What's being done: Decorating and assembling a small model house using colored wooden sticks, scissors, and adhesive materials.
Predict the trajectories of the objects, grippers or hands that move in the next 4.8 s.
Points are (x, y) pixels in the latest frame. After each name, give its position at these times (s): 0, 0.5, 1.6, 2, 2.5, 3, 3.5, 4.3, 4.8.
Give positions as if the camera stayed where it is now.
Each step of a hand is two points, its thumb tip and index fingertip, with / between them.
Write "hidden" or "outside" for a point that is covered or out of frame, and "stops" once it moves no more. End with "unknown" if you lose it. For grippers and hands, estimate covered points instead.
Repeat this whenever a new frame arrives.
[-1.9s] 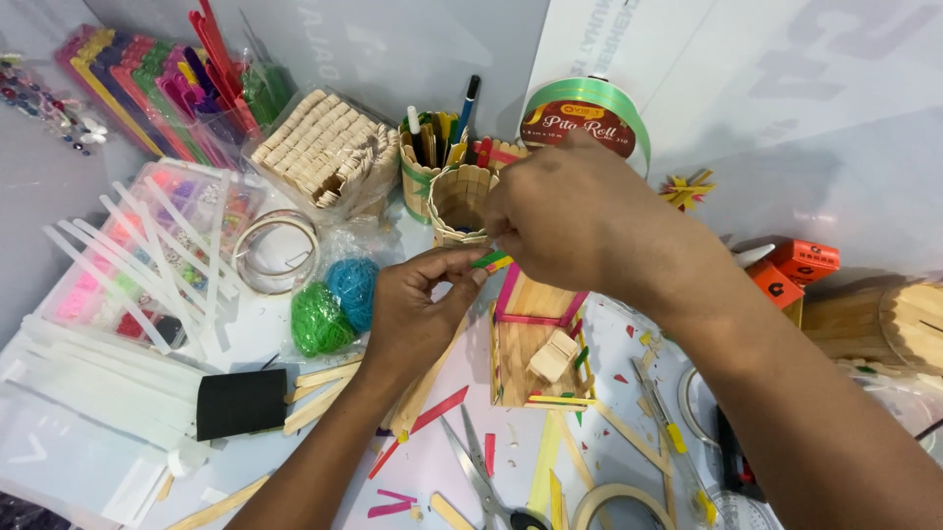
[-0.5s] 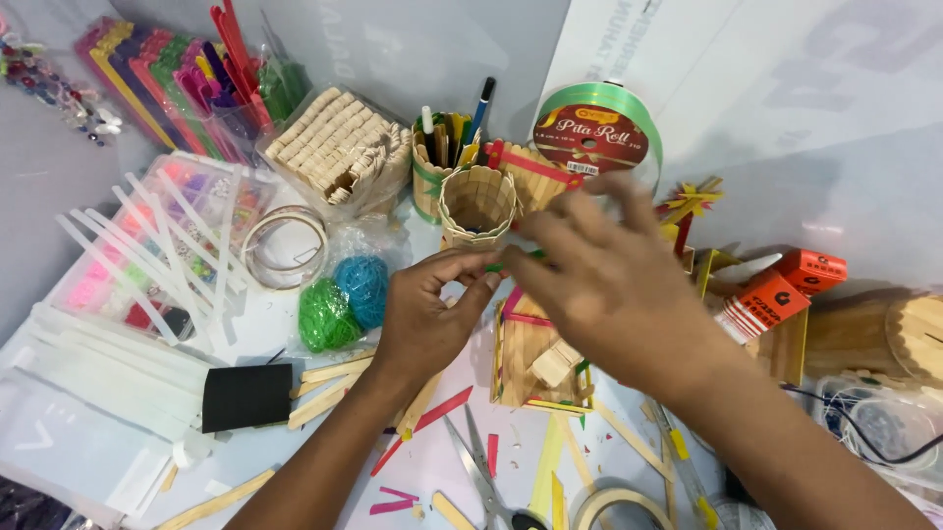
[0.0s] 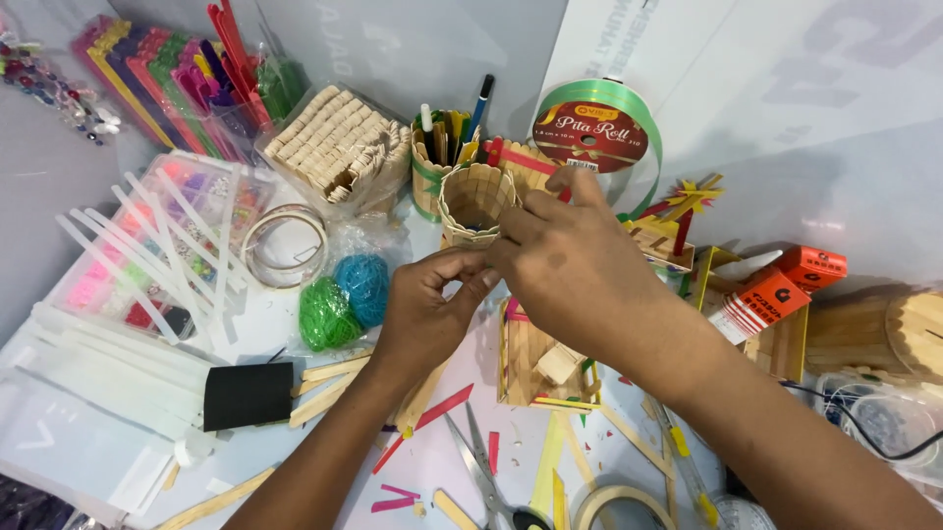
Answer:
green and yellow stick roof piece: hidden hidden hidden (576, 254) (574, 259) (574, 261) (576, 266) (601, 253) (620, 244)
left hand: (496, 273)/(506, 258) (496, 274)/(505, 260) (491, 271)/(500, 278) (497, 271)/(504, 250) (498, 275)/(506, 253) stops
right hand: (522, 243)/(513, 265) (512, 248)/(519, 268) (516, 256)/(503, 264) (572, 254)/(588, 260) (715, 322)/(722, 320) (619, 389)/(615, 381) (676, 375)/(663, 364) (516, 256)/(524, 278) (507, 252)/(522, 284)

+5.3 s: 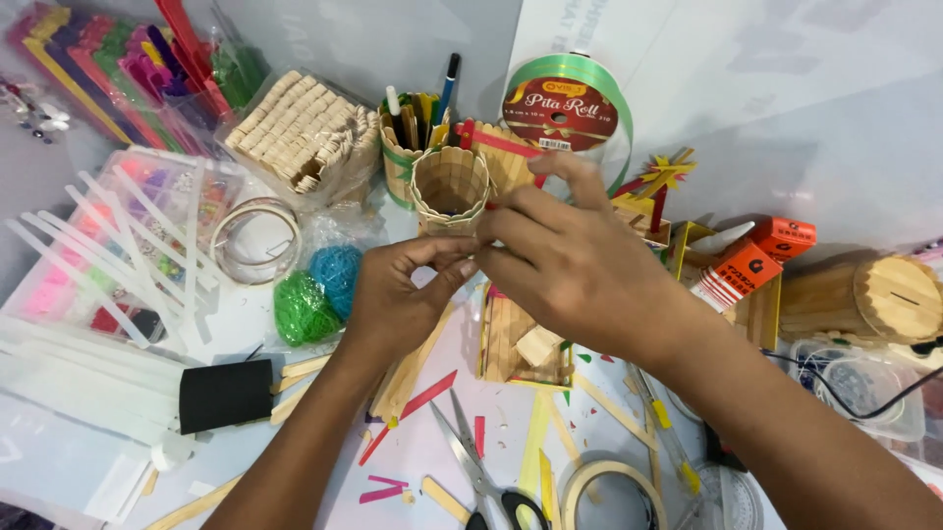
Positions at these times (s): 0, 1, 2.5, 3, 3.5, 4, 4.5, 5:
green and yellow stick roof piece: (577, 228) (547, 244) (547, 235) stops
tiny red stick scrap: (606, 358) (606, 358) (606, 358) (606, 358) (606, 358) (609, 350) (612, 342) (615, 333)
right hand: (484, 239)/(495, 261) (546, 332)/(543, 307) (638, 359)/(632, 340) (612, 331)/(595, 318) (628, 357)/(615, 342) (619, 363)/(607, 347) (616, 372)/(615, 362) (624, 337)/(619, 328)

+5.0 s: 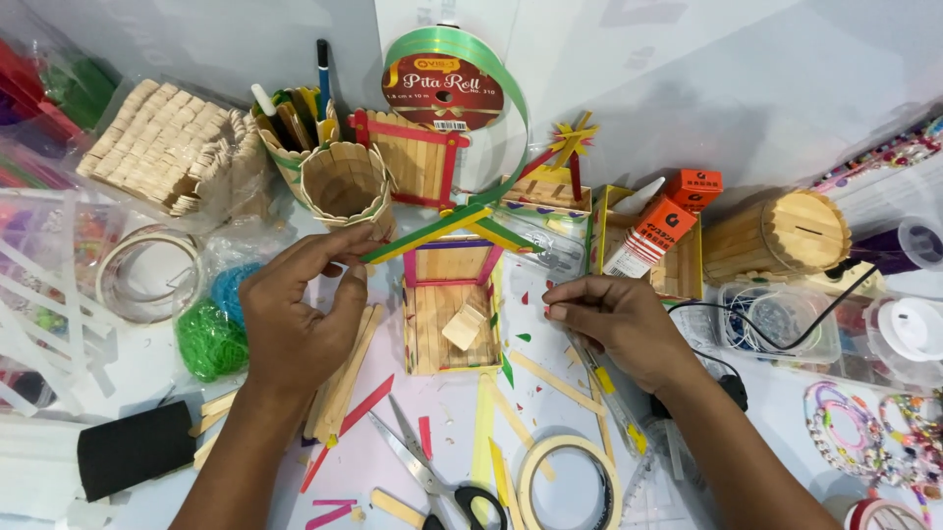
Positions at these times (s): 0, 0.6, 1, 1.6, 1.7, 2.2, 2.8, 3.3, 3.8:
left hand: (355, 264)/(373, 225) (355, 264)/(373, 226) (355, 265)/(373, 226) (352, 264)/(370, 227) (353, 264)/(370, 227) (355, 263)/(372, 226) (380, 257)/(381, 233) (366, 260)/(364, 229) (352, 253)/(346, 225)
right hand: (554, 315)/(549, 306) (534, 299)/(521, 295) (539, 305)/(536, 301) (558, 309)/(548, 305) (560, 311)/(552, 307) (558, 326)/(549, 318) (533, 291)/(525, 281) (512, 441)/(517, 430) (481, 451)/(493, 456)

